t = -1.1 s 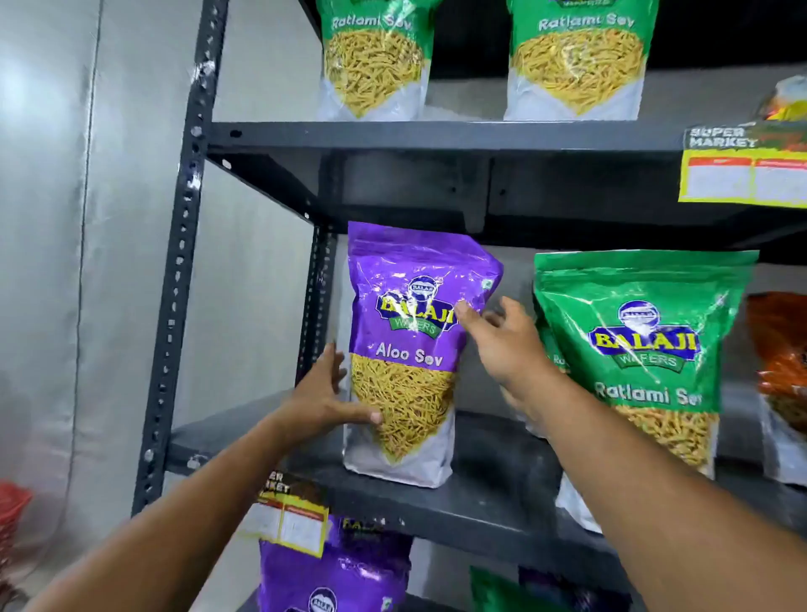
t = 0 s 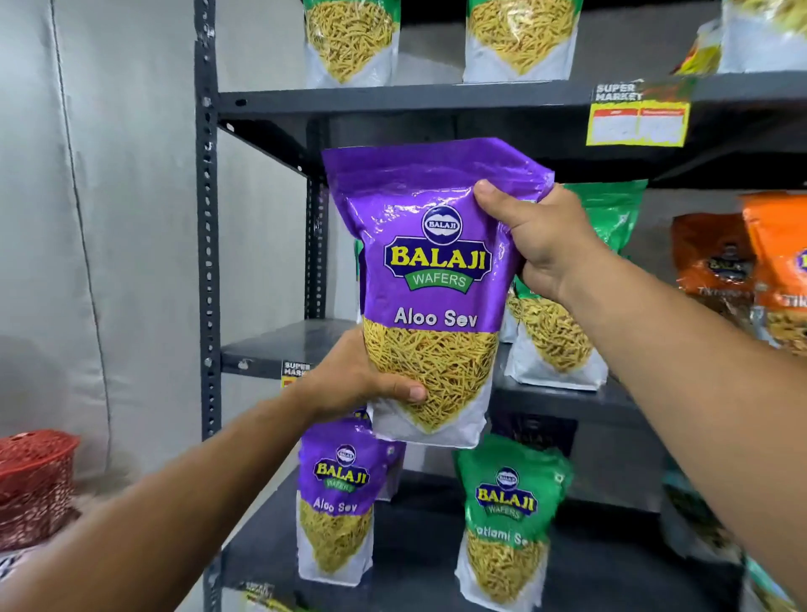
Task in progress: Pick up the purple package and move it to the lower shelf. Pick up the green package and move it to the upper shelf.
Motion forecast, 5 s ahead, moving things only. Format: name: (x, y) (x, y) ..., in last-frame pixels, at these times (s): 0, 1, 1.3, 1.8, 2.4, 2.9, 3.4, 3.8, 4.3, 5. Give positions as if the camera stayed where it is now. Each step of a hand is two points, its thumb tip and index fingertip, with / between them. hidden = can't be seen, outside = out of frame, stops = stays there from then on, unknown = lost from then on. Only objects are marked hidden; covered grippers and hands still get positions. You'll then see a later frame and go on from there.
purple Balaji Aloo Sev package: (432, 300) (636, 560) (639, 556) (642, 537) stops
green Balaji Ratlami Sev package: (507, 524) (507, 524) (507, 524) (507, 524) (491, 521) (479, 490) (467, 345) (422, 265) (407, 273) (362, 268)
left hand: (422, 406)/(433, 349) outside/(593, 574) outside/(595, 568) outside/(454, 544) outside/(464, 562) outside/(434, 582) (433, 495)/(423, 434) (398, 369)/(390, 319) (383, 353)/(383, 318) (326, 351)/(333, 321)
right hand: (471, 197)/(477, 192) (687, 492)/(691, 483) (687, 488)/(683, 474) (567, 477)/(565, 431) (527, 460)/(516, 447) (541, 395)/(535, 365) (529, 203)/(531, 180) (458, 154)/(469, 131) (433, 253)/(460, 232) (375, 354)/(388, 336)

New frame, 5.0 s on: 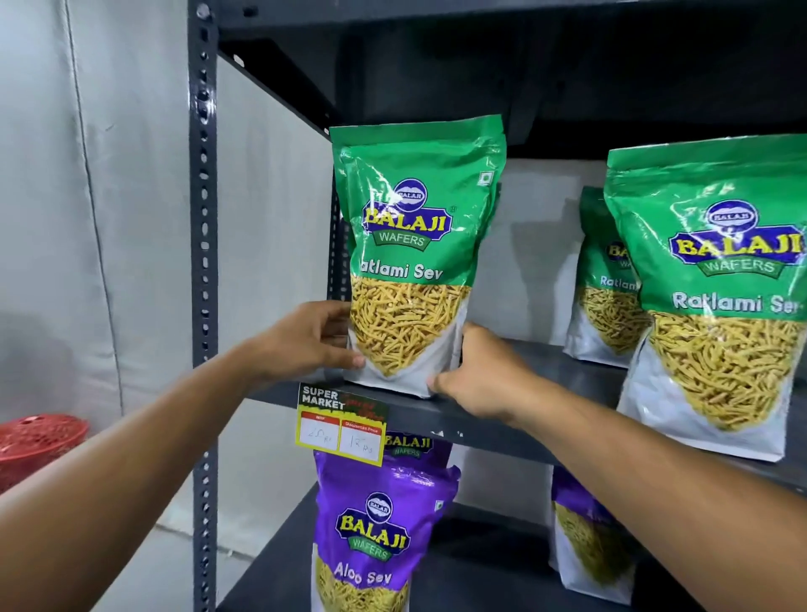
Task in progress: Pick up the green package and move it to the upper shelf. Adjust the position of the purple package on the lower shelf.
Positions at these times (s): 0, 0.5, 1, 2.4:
left hand: (359, 371)/(368, 328) (380, 368)/(352, 305) outside outside
right hand: (429, 380)/(444, 354) (482, 433)/(500, 344) outside outside

